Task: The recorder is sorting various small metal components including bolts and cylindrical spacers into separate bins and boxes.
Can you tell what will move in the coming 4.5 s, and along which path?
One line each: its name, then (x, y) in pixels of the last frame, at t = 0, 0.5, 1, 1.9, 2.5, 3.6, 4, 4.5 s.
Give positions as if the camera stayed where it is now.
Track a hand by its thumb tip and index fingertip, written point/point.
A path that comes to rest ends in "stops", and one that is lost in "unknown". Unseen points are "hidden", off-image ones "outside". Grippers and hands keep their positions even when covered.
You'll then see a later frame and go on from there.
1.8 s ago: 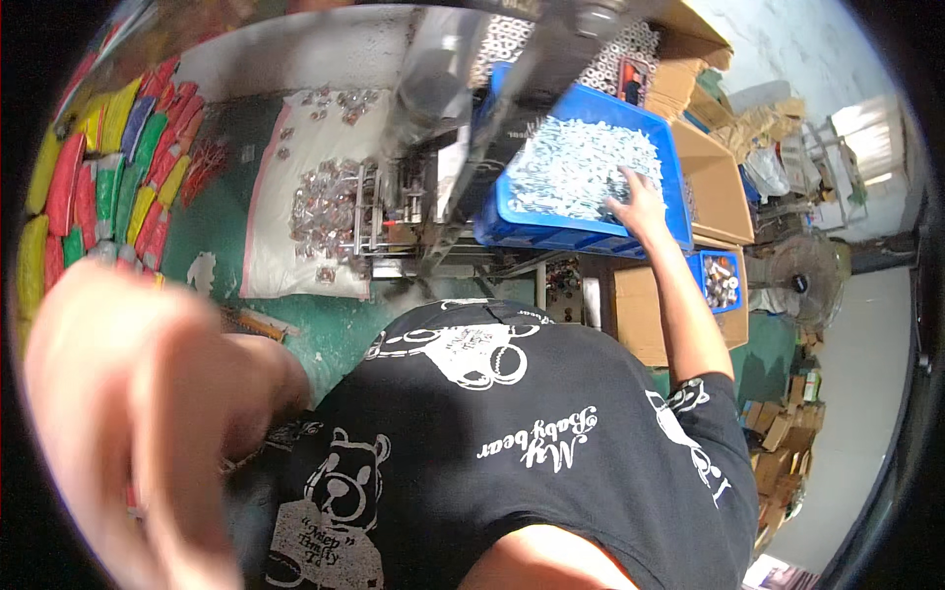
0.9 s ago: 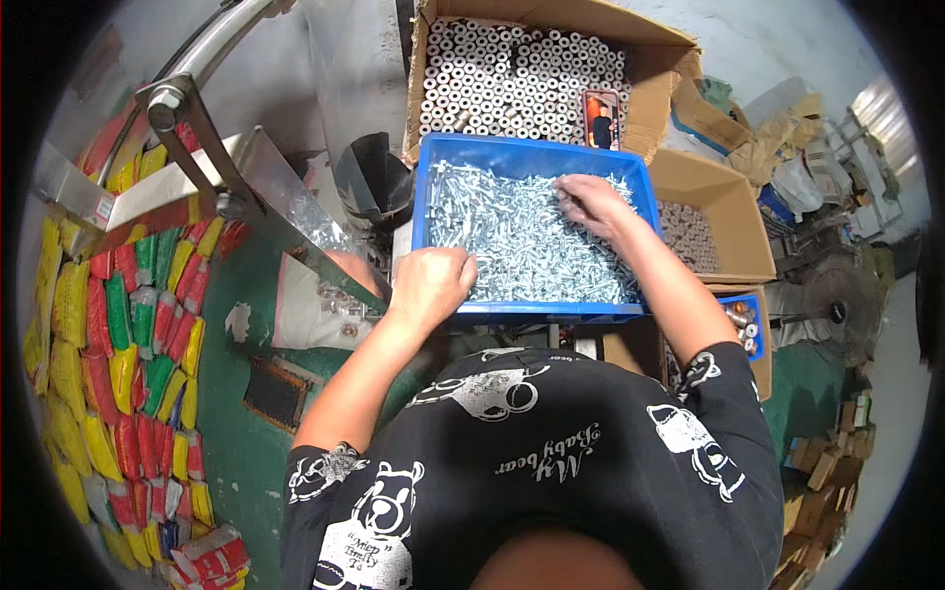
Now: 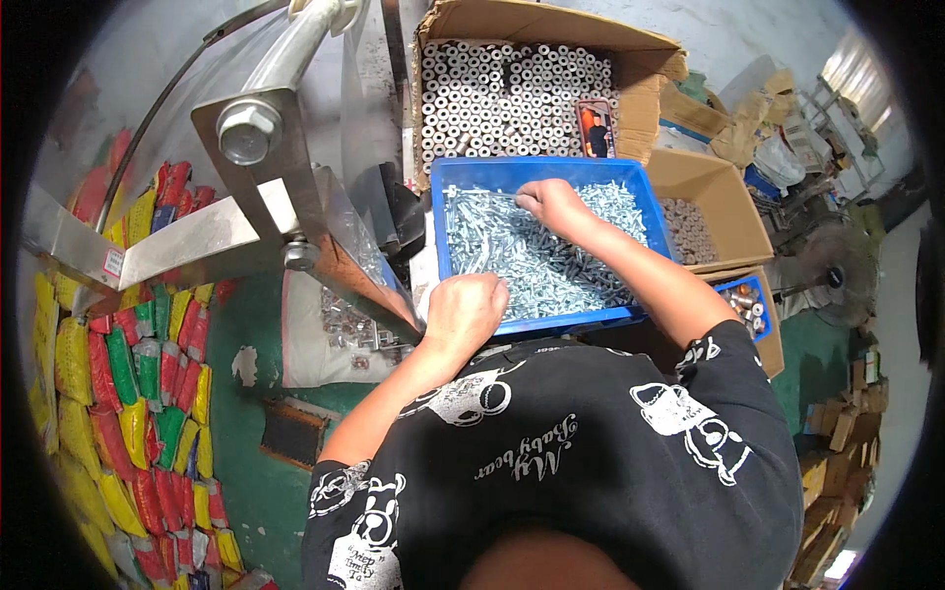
handful of metal cylindrical spacers: hidden hidden hidden (707, 301) hidden (470, 63) (391, 135) hidden
left hand: (504, 285)/(490, 297) (497, 282)/(482, 291) (476, 273)/(465, 283) (475, 282)/(455, 300) (476, 298)/(466, 308) (504, 291)/(490, 305) (500, 288)/(484, 303) (489, 285)/(472, 300)
right hand: (517, 201)/(518, 201) (464, 170)/(459, 158) (725, 293)/(718, 289) (706, 283)/(701, 285) (630, 229)/(628, 233) (461, 75)/(461, 66) (387, 135)/(388, 125) (554, 224)/(540, 208)

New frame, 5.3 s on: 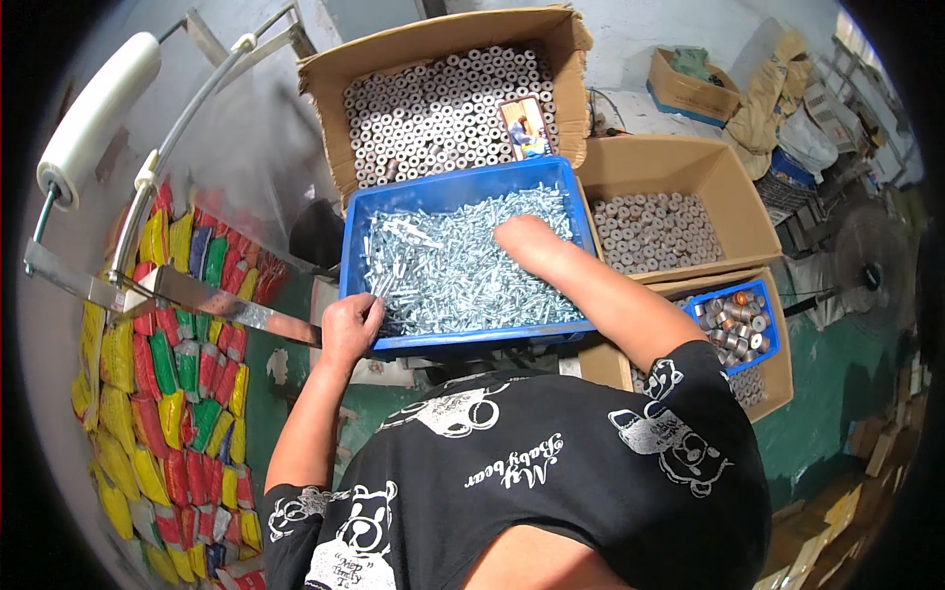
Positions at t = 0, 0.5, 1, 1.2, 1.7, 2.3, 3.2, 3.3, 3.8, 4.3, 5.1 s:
handful of metal cylindrical spacers: hidden hidden hidden hidden hidden hidden hidden hidden (657, 205) (656, 189) (541, 135)
left hand: (381, 302)/(368, 314) (390, 300)/(380, 312) (395, 303)/(388, 315) (393, 305)/(386, 318) (394, 307)/(387, 319) (397, 307)/(388, 316) (381, 300)/(366, 315) (380, 300)/(365, 316) (375, 306)/(360, 321) (366, 308)/(360, 319) (389, 304)/(377, 317)
right hand: (510, 243)/(508, 244) (524, 251)/(529, 246) (492, 191)/(490, 198) (454, 220)/(461, 221) (454, 215)/(464, 215) (324, 200)/(336, 195) (712, 307)/(715, 303) (711, 308)/(717, 303) (653, 208)/(651, 207) (651, 190)/(646, 184) (647, 338)/(650, 334)

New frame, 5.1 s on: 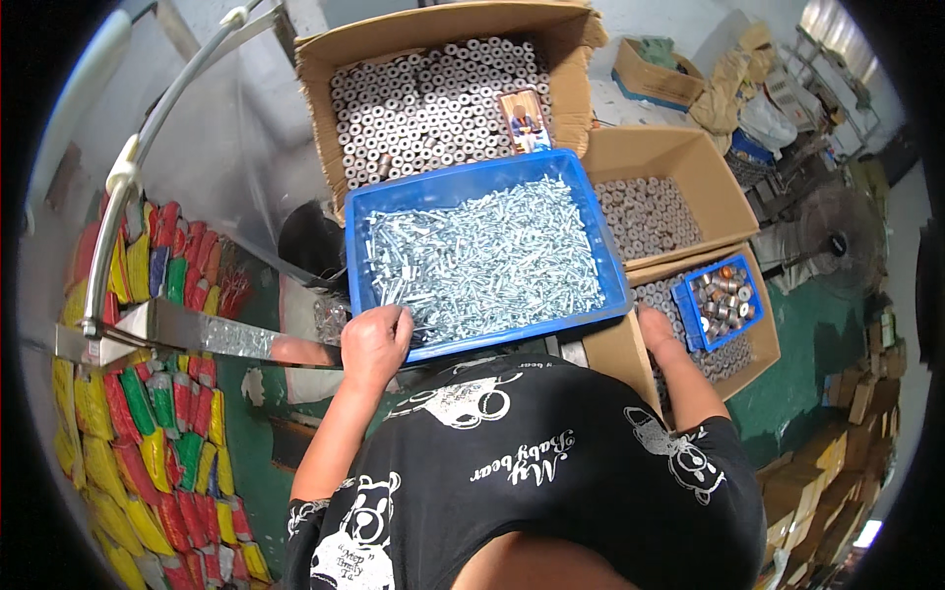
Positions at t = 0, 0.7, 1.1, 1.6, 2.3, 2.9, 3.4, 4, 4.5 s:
handful of metal cylindrical spacers: (539, 128) (431, 96) (401, 106) (297, 179) hidden hidden hidden hidden hidden
right hand: (640, 316)/(641, 312) (423, 106)/(424, 96) (401, 115)/(398, 107) (296, 187)/(300, 172) (513, 255)/(502, 244) (507, 234)/(502, 228) (462, 198)/(465, 204) (440, 212)/(439, 210) (336, 206)/(339, 210)

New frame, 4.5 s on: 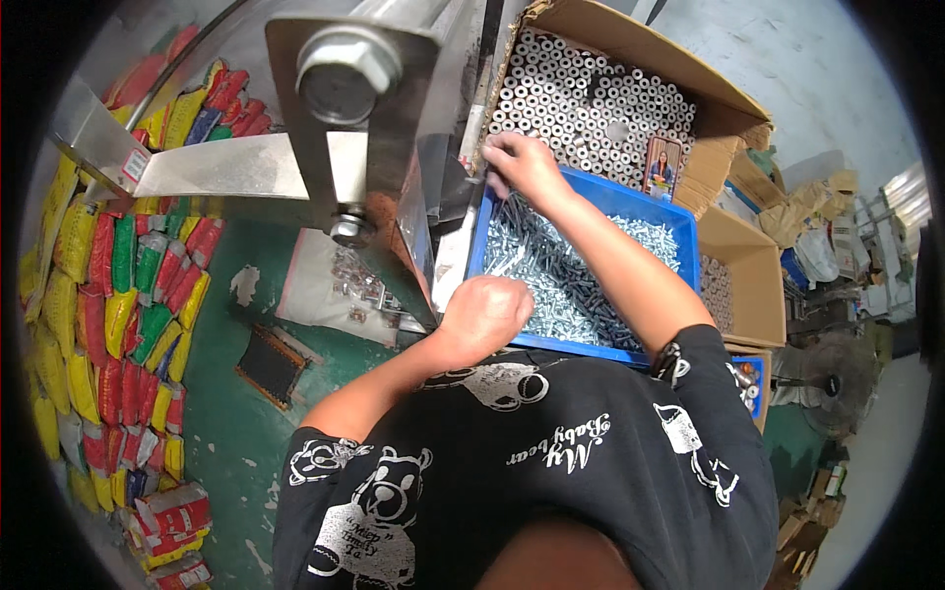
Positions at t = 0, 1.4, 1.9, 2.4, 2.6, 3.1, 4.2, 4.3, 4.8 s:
left hand: (529, 296)/(511, 306) (506, 283)/(485, 293) (506, 287)/(485, 299) (494, 291)/(477, 303) (496, 290)/(478, 302) (491, 298)/(481, 308) stops
right hand: (484, 152)/(481, 157) (636, 418)/(636, 415) (711, 344)/(704, 348) unknown

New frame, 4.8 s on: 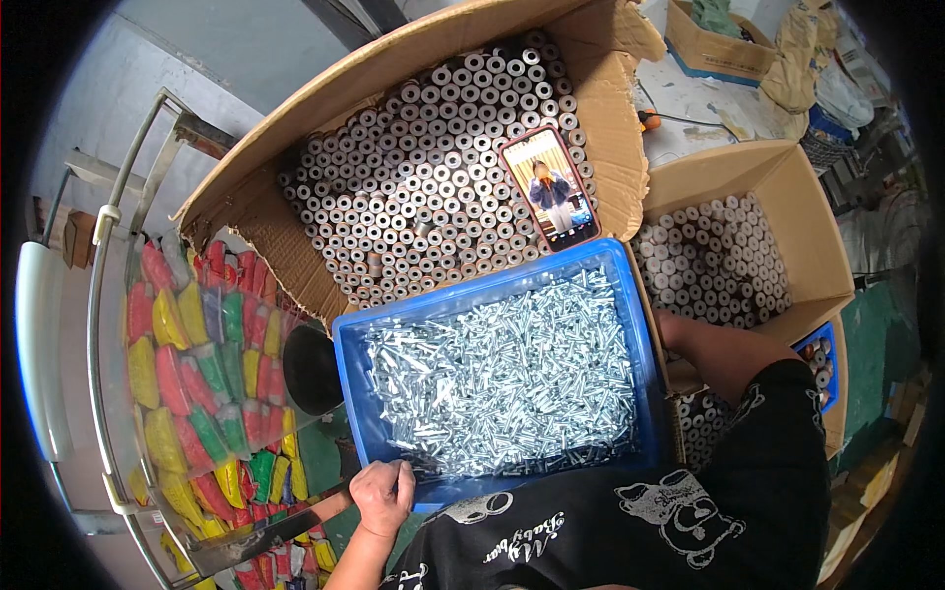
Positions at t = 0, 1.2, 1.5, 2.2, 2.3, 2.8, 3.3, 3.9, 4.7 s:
handful of metal cylindrical spacers: hidden hidden hidden (680, 201) (667, 197) (403, 180) (351, 174) (291, 312) hidden
left hand: (404, 465)/(403, 475) (394, 464)/(395, 473) (399, 464)/(397, 474) (402, 456)/(395, 473) (405, 457)/(399, 472) (422, 457)/(416, 467) (422, 461)/(418, 470) (421, 456)/(410, 465) (410, 447)/(403, 451)

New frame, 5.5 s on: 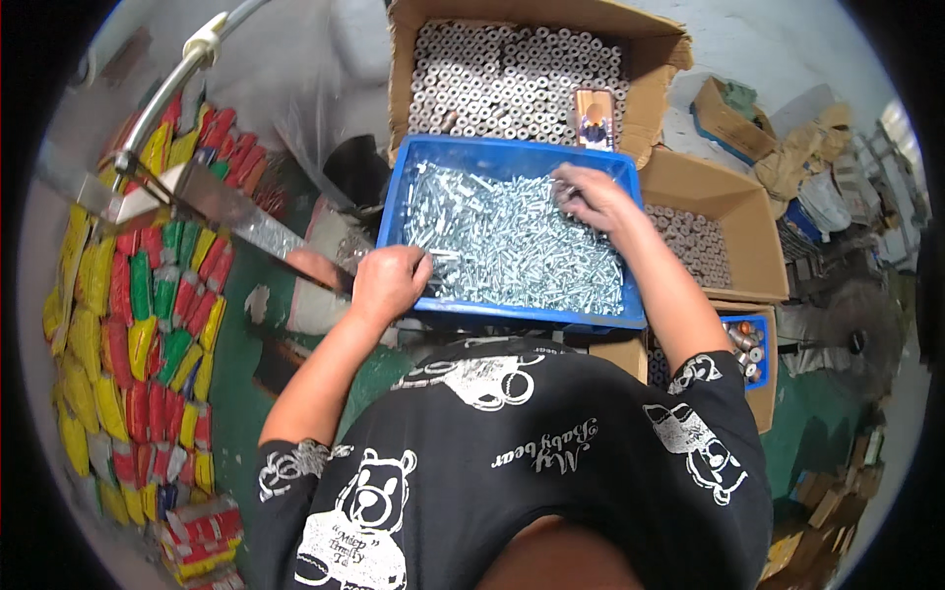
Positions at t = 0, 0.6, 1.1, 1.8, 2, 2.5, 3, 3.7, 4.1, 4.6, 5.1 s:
handful of metal cylindrical spacers: hidden hidden hidden hidden hidden hidden (674, 216) (664, 176) (655, 146) (457, 74) (412, 119)
left hand: (430, 259)/(413, 269) (438, 265)/(424, 275) (442, 270)/(428, 279) (424, 259)/(409, 270) (416, 254)/(400, 264) (419, 253)/(398, 267) (411, 259)/(393, 275) (418, 270)/(407, 279) (427, 269)/(412, 281) (437, 269)/(427, 278) (437, 266)/(425, 280)
right hand: (550, 173)/(546, 180) (489, 188)/(487, 189) (423, 156)/(437, 158) (669, 250)/(659, 242) (696, 333)/(689, 330) (664, 385)/(667, 384) (674, 218)/(670, 218) (666, 249)/(665, 252) (637, 120)/(629, 125) (449, 78)/(461, 71) (402, 94)/(391, 105)

